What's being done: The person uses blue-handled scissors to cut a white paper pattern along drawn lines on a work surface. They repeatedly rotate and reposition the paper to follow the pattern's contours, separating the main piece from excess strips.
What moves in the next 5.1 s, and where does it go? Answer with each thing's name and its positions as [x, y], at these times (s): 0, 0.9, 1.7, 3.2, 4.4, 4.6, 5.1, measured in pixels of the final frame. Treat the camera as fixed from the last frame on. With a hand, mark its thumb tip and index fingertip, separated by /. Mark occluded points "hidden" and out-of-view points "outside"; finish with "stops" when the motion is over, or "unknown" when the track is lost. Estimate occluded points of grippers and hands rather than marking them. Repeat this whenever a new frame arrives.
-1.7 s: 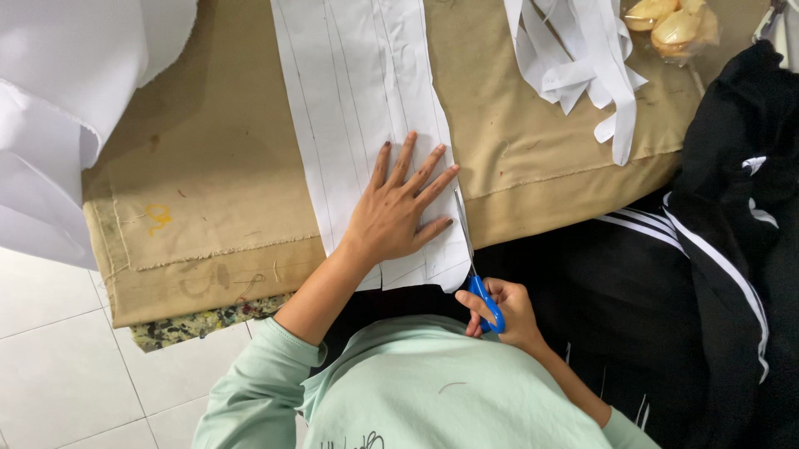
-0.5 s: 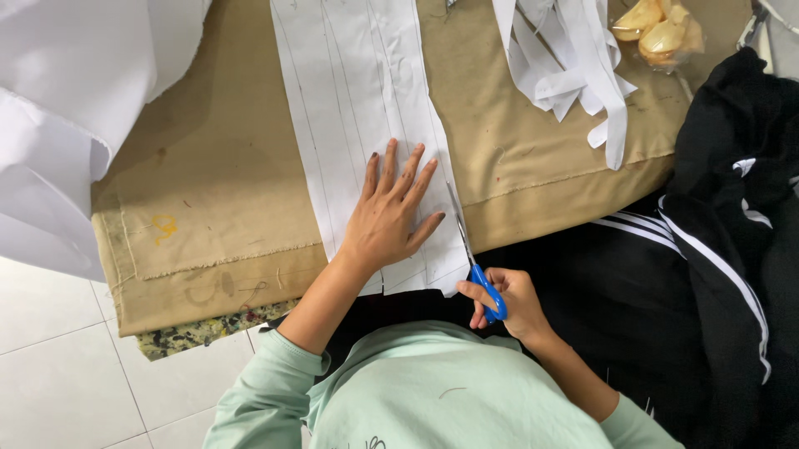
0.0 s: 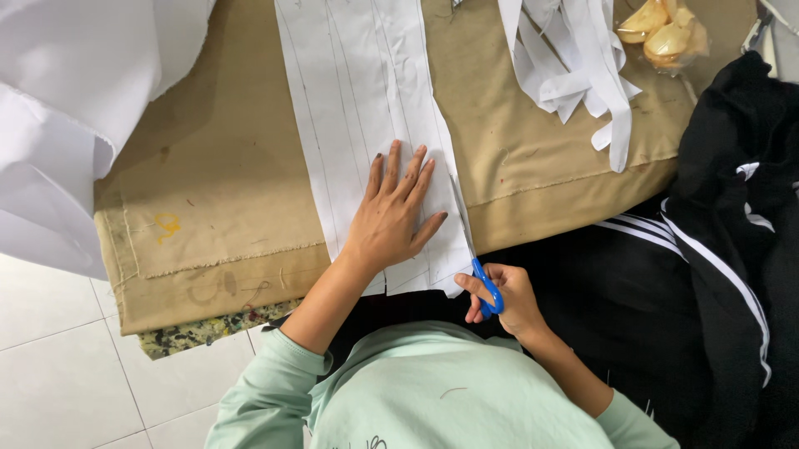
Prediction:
blue-handled scissors: [473, 254] [472, 246] [468, 235] [462, 216] stops
left hand: [447, 220]/[435, 166] [447, 220]/[429, 167] [446, 220]/[429, 168] [447, 222]/[429, 170] [446, 223]/[428, 171] [447, 221]/[429, 171] [385, 162]/[333, 124]
right hand: [459, 284]/[478, 304] [456, 273]/[477, 295] [453, 260]/[476, 284] [447, 239]/[465, 263] [448, 232]/[465, 255] stops

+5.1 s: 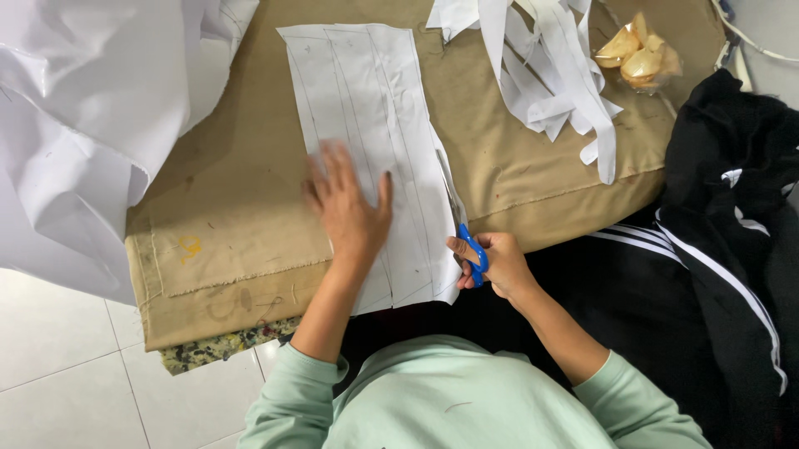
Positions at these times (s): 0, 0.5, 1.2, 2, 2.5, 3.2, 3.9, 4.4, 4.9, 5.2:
blue-handled scissors: [461, 224] [467, 233] [468, 261] [477, 279] [482, 282] [488, 278] [489, 280] [488, 279] stops
white pattern sheet with drawn lines: [370, 165] [384, 174] [387, 190] [380, 195] [391, 215] [400, 211] [401, 220] [403, 228] stops
left hand: [387, 182]/[340, 150] [332, 174]/[327, 176] [362, 177]/[368, 194] [413, 238]/[396, 221] [434, 249]/[413, 232] [434, 249]/[411, 222] [435, 259]/[412, 231] [439, 263]/[415, 234] stops
right hand: [447, 245]/[463, 266] [467, 261]/[477, 277] [470, 299]/[481, 306] [475, 330]/[484, 322] [485, 341]/[494, 324] [484, 331]/[494, 321] [486, 333]/[493, 320] [480, 325]/[491, 318] [485, 327]/[494, 319] [489, 330]/[496, 315]

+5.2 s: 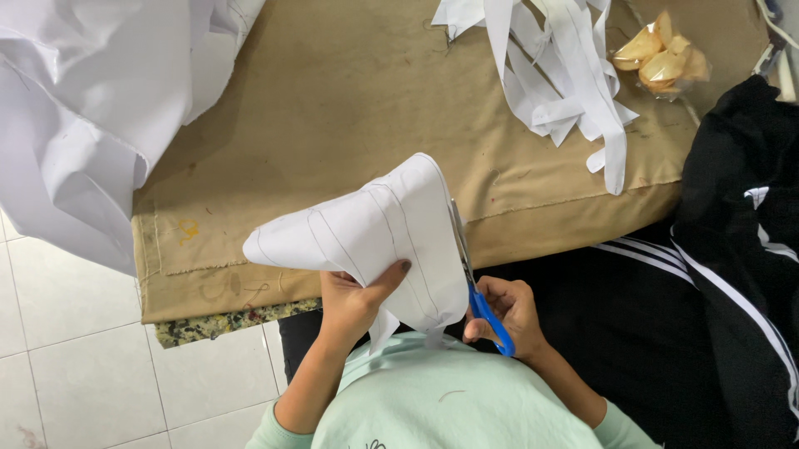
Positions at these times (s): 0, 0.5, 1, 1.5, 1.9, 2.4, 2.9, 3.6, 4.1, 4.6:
blue-handled scissors: [471, 279] [472, 273] [474, 276] [475, 280] [463, 272] [468, 271] [480, 273] [477, 272] [476, 267] [480, 266]
white pattern sheet with drawn lines: [380, 232] [383, 235] [365, 241] [298, 248] [337, 201] [341, 194] [349, 205] [376, 212] [360, 209] [369, 217]
left hand: [411, 269]/[389, 236] [420, 273]/[395, 242] [249, 269]/[322, 241] [269, 311]/[296, 269] [313, 228]/[301, 197] [323, 242]/[312, 224] [347, 276]/[340, 249] [324, 245]/[331, 250] [347, 252]/[343, 253] [351, 261]/[349, 263]
right hand: [462, 337]/[475, 323] [463, 331]/[476, 321] [464, 343]/[480, 329] [461, 357]/[486, 333] [453, 328]/[475, 319] [467, 334]/[477, 326] [491, 336]/[483, 329] [469, 342]/[478, 327] [465, 338]/[481, 322] [471, 335]/[483, 317]

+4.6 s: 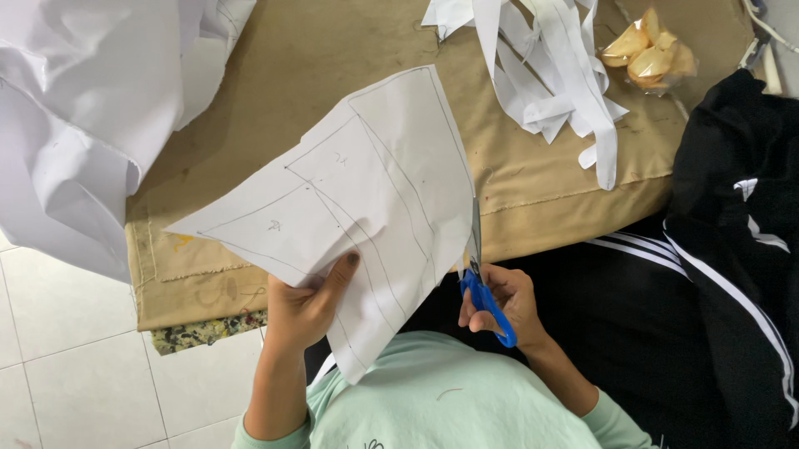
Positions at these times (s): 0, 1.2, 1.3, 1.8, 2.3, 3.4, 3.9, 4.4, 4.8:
white pattern sheet with drawn lines: [362, 218] [342, 208] [340, 208] [335, 210] [331, 215] [344, 223] [341, 227] stops
left hand: [346, 262]/[344, 264] [319, 276]/[318, 282] [319, 276]/[315, 285] [320, 276]/[302, 301] [323, 277]/[291, 323] [329, 282]/[290, 330] [328, 283]/[293, 331] [326, 283]/[285, 336] [327, 285]/[288, 338]
right hand: [467, 333]/[479, 315] [456, 328]/[475, 317] [456, 328]/[474, 315] [451, 320]/[470, 315] [450, 323]/[468, 319] [465, 340]/[480, 319] [459, 333]/[476, 319] [452, 328]/[473, 321] [452, 330]/[469, 319]

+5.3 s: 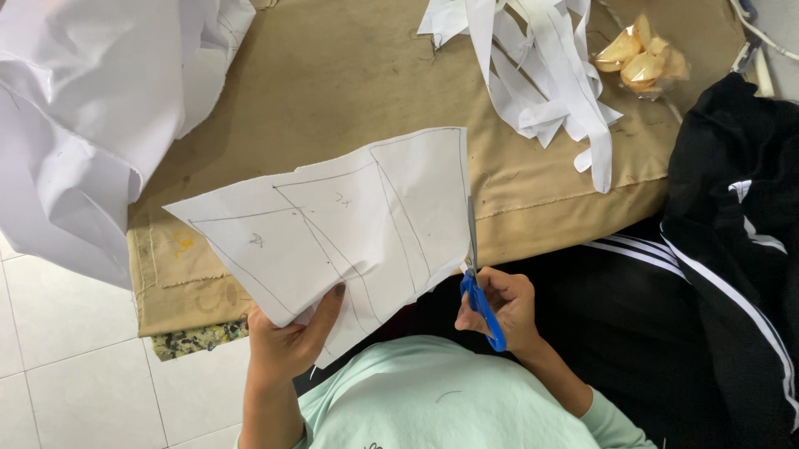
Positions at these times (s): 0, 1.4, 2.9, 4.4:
white pattern sheet with drawn lines: [352, 243] [366, 256] [371, 266] [372, 274]
left hand: [334, 293]/[293, 345] [344, 305]/[310, 350] [350, 317]/[317, 358] [353, 325]/[317, 366]
right hand: [457, 332]/[474, 319] [457, 332]/[473, 318] [454, 326]/[470, 311] [454, 304]/[468, 305]

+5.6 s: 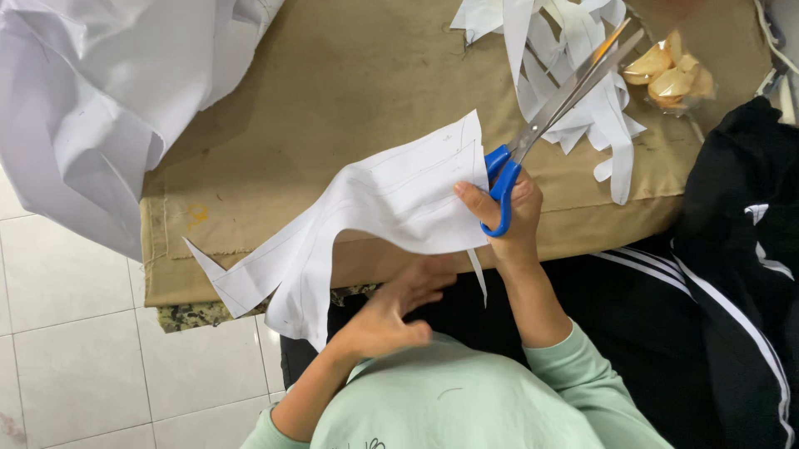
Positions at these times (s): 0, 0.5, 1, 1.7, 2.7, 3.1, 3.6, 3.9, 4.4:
blue-handled scissors: [527, 140] [489, 131] [446, 230] [501, 187] [507, 178] [461, 252] stops
white pattern sheet with drawn lines: [362, 206] [345, 215] [275, 155] [335, 189] [344, 193] [351, 177] [344, 185] stops
left hand: [436, 344]/[455, 270] [392, 278]/[392, 246] [340, 228]/[354, 206] [407, 222]/[421, 201] [402, 205]/[416, 174] [412, 190]/[418, 151] [419, 192]/[429, 156] [430, 205]/[450, 165] [434, 207]/[445, 169]
right hand: [453, 187]/[470, 182] [451, 171]/[484, 156] [418, 275]/[433, 265] [439, 238]/[463, 229] [464, 229]/[477, 223] [442, 307]/[464, 300] [442, 310]/[460, 304] stops

